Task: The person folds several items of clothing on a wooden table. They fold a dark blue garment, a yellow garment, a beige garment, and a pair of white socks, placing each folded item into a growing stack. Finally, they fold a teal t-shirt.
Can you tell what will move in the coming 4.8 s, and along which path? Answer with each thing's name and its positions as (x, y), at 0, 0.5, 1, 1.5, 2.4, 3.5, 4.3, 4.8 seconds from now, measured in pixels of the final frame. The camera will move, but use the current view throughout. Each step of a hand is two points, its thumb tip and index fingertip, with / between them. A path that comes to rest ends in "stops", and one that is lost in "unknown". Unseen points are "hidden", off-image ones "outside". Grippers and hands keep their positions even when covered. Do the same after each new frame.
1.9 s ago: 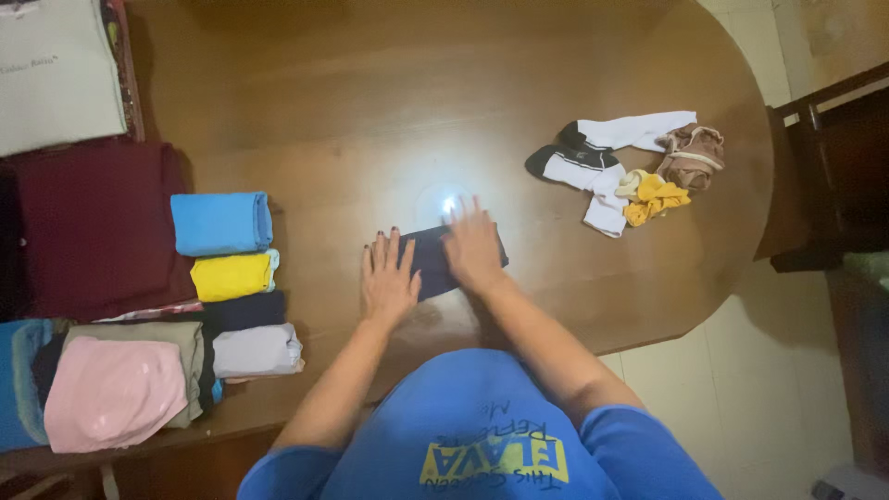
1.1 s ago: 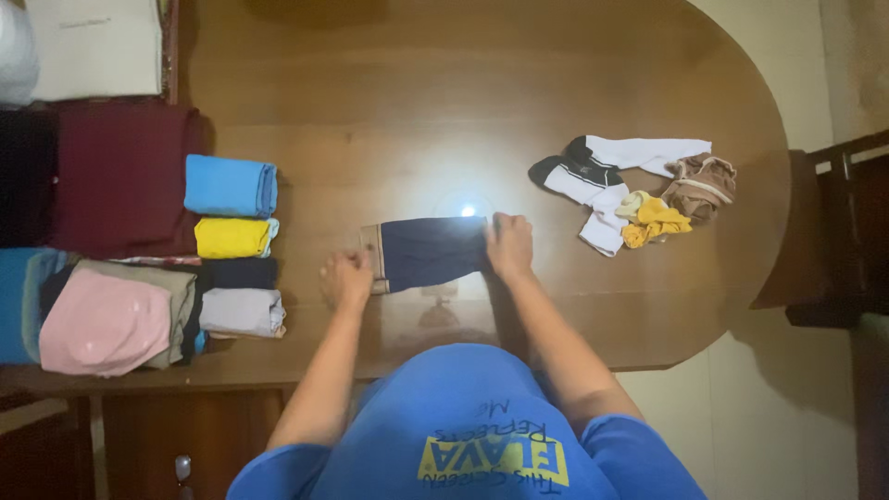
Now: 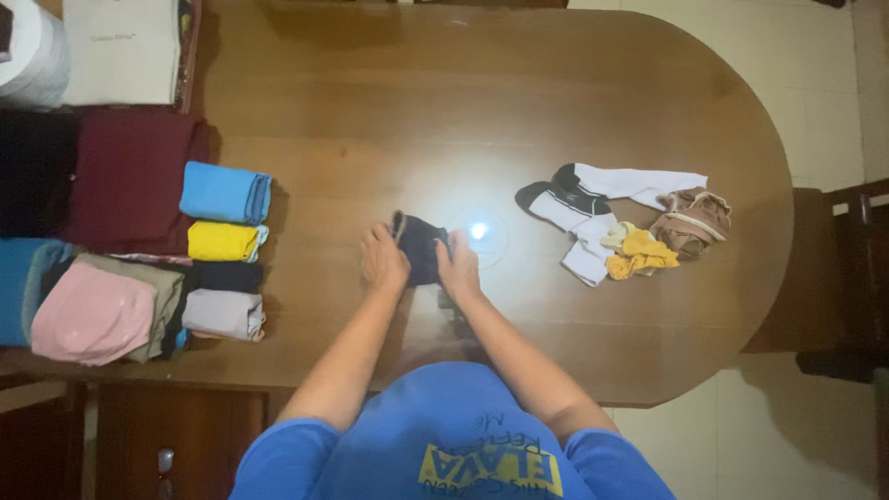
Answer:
dark blue underwear: (420, 250) (419, 244) (419, 250) (420, 250) (414, 241) (414, 243) (325, 274) (282, 285)
left hand: (396, 252)/(384, 230) (428, 262)/(417, 240) (418, 262)/(419, 257) (418, 261)/(418, 258) (413, 275)/(402, 265) (423, 279)/(417, 263) (321, 269)/(325, 261) (266, 290)/(255, 283)
right hand: (439, 241)/(450, 239) (434, 240)/(443, 240) (429, 245)/(430, 246) (441, 244)/(437, 246) (428, 256)/(415, 241) (444, 242)/(452, 246) (355, 282)/(352, 264) (312, 285)/(317, 266)

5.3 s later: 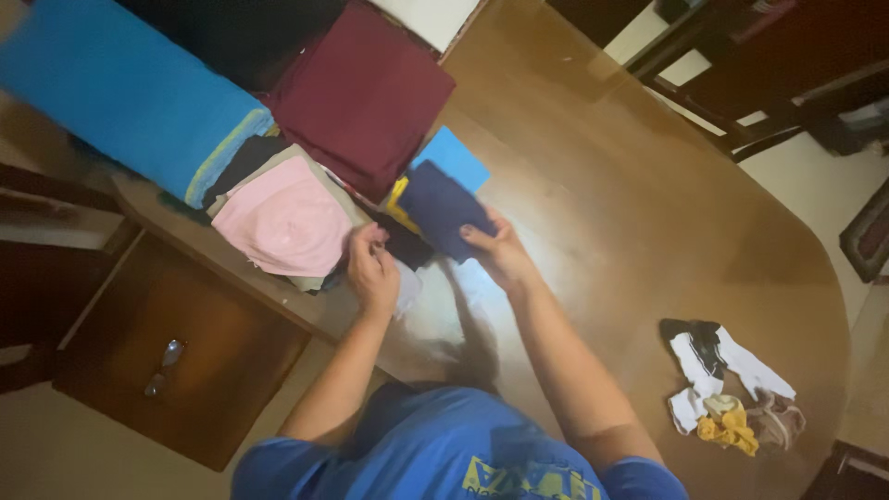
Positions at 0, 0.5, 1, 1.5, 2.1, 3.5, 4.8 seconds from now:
dark blue underwear: (443, 210) (402, 248) (411, 248) (452, 250) stops
yellow patterned underwear: (726, 424) (726, 424) (726, 424) (726, 424) (735, 417) (652, 370) (666, 358)
left hand: (376, 250)/(373, 227) (380, 281)/(374, 265) (391, 287)/(395, 264) (562, 311)/(581, 297) (641, 385)/(663, 376) (600, 306)/(618, 308) (578, 321)/(575, 321)
right hand: (465, 234)/(464, 207) (419, 264)/(425, 230) (414, 274)/(400, 241) (620, 347)/(627, 326) (701, 415)/(709, 407) (703, 405)/(714, 400) (746, 402)/(758, 392)

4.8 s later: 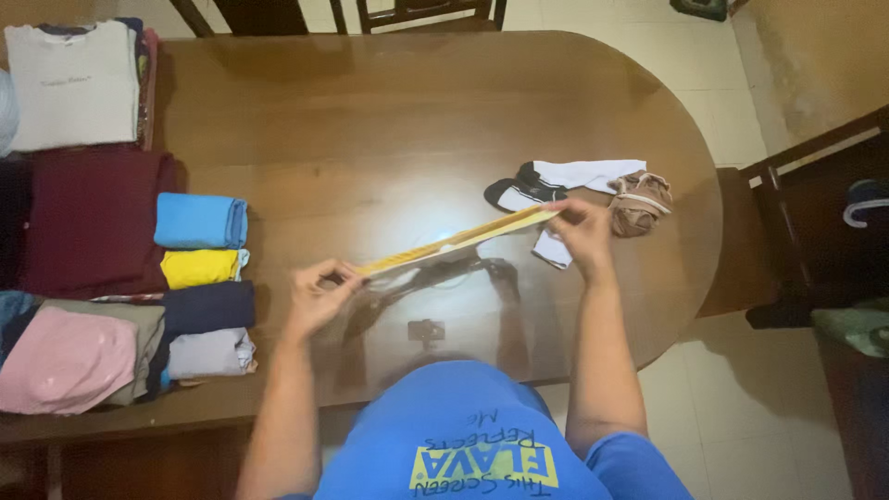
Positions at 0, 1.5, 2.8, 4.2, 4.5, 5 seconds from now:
yellow patterned underwear: (451, 244) (428, 244) (423, 264) (422, 282) (431, 286) (421, 276)
left hand: (362, 276)/(358, 279) (388, 274)/(385, 272) (377, 225)/(369, 210) (413, 290)/(397, 257) (405, 288)/(396, 257) (392, 280)/(364, 279)
right hand: (545, 220)/(545, 206) (429, 298)/(430, 286) (447, 234)/(445, 228) (429, 278)/(450, 242) (473, 268)/(476, 246) (466, 257)/(471, 242)

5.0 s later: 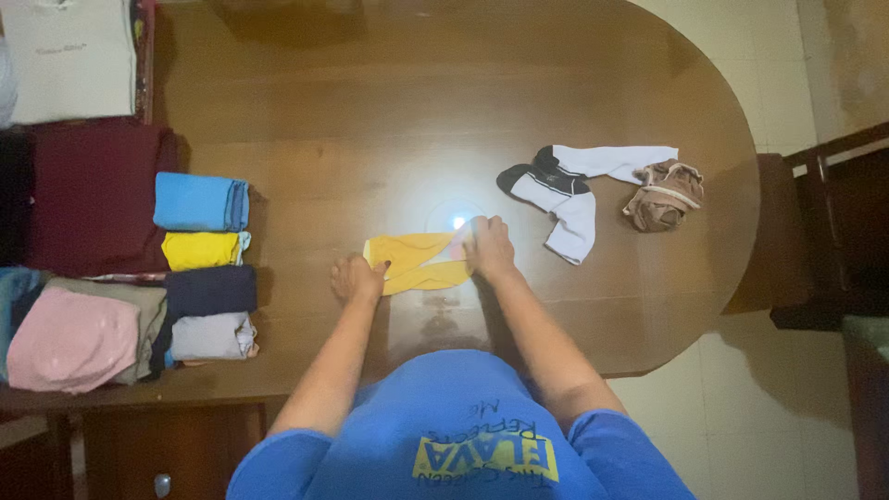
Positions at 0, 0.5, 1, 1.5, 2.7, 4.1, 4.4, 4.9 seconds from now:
yellow patterned underwear: (420, 261) (420, 257) (422, 254) (414, 255) (415, 252) (421, 247) (416, 246) (364, 243)
left hand: (389, 264)/(361, 262) (381, 252)/(359, 233) (421, 253)/(403, 233) (407, 253)/(410, 248) (404, 248)/(396, 242) (421, 281)/(415, 266) (414, 268)/(413, 256) (362, 271)/(355, 257)
right hand: (468, 244)/(473, 228) (462, 250)/(457, 238) (441, 256)/(438, 243) (423, 250)/(420, 239) (423, 260)/(411, 247) (451, 242)/(441, 244) (447, 244)/(443, 236) (367, 255)/(367, 229)

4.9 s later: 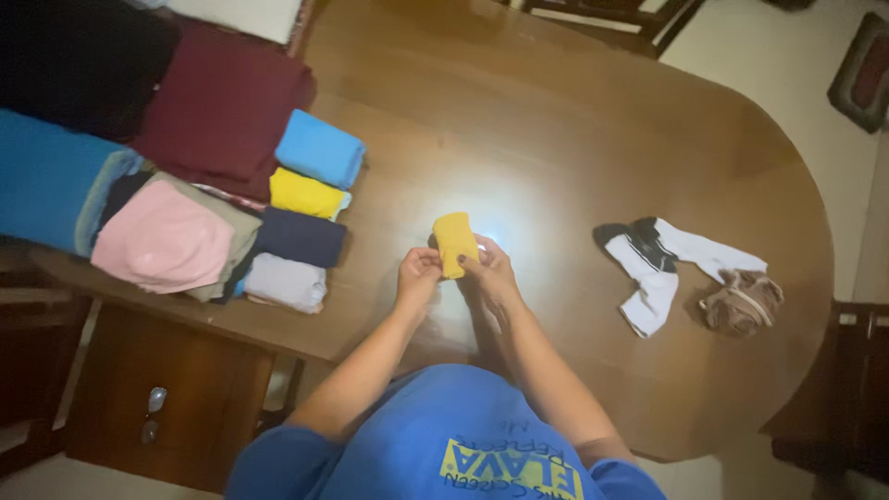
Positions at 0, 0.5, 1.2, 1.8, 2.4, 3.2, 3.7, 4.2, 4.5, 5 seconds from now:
yellow patterned underwear: (456, 244) (309, 196) (297, 188) (315, 200) stops
beige underwear: (740, 303) (740, 303) (740, 303) (740, 303) (727, 308) (551, 323) (503, 290) (522, 309) (508, 300) (518, 299)
left hand: (438, 267)/(436, 252) (313, 247)/(295, 222) (315, 248)/(297, 220) (458, 267)/(458, 238) (560, 333)/(572, 308) (546, 297)/(548, 288) (499, 310)/(512, 279) (499, 306)/(514, 270) (502, 249)/(499, 257) (485, 252)/(481, 241)
right hand: (459, 257)/(464, 233) (338, 207)/(324, 177) (323, 230)/(295, 190) (627, 288)/(635, 271) (667, 321)/(694, 303) (581, 305)/(566, 292) (532, 282)/(531, 258) (535, 294)/(523, 292) (559, 306)/(545, 295) (582, 311)/(579, 283)

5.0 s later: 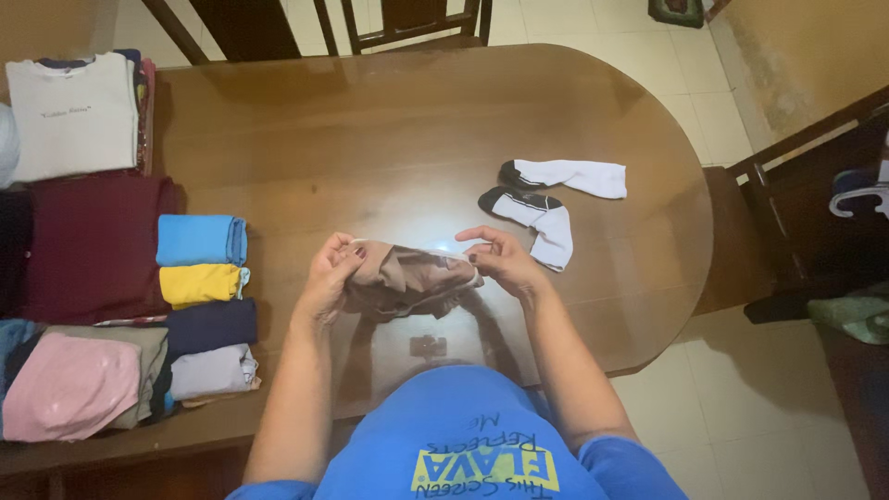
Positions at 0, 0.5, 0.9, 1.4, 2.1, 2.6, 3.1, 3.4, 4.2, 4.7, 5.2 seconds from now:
beige underwear: (410, 279) (397, 274) (396, 264) (391, 276) (406, 293) (432, 289) (451, 270) (424, 235) (436, 231) (422, 232) (401, 241)
left hand: (362, 253)/(356, 246) (320, 232)/(331, 224) (344, 224)/(352, 210) (391, 317)/(401, 304) (349, 250)/(337, 244) (375, 267)/(372, 252) (345, 227)/(349, 219) (266, 197)/(263, 197) (306, 117)/(298, 111) (349, 132)/(344, 117) (385, 279)/(373, 247)
right hand: (470, 263)/(458, 241) (470, 275)/(452, 264) (456, 246)/(448, 243) (467, 248)/(457, 249) (497, 262)/(488, 244) (498, 250)/(517, 217) (574, 228)/(572, 224) (577, 216)/(564, 207) (577, 245)/(586, 226) (416, 334)/(401, 320) (442, 247)/(454, 214)

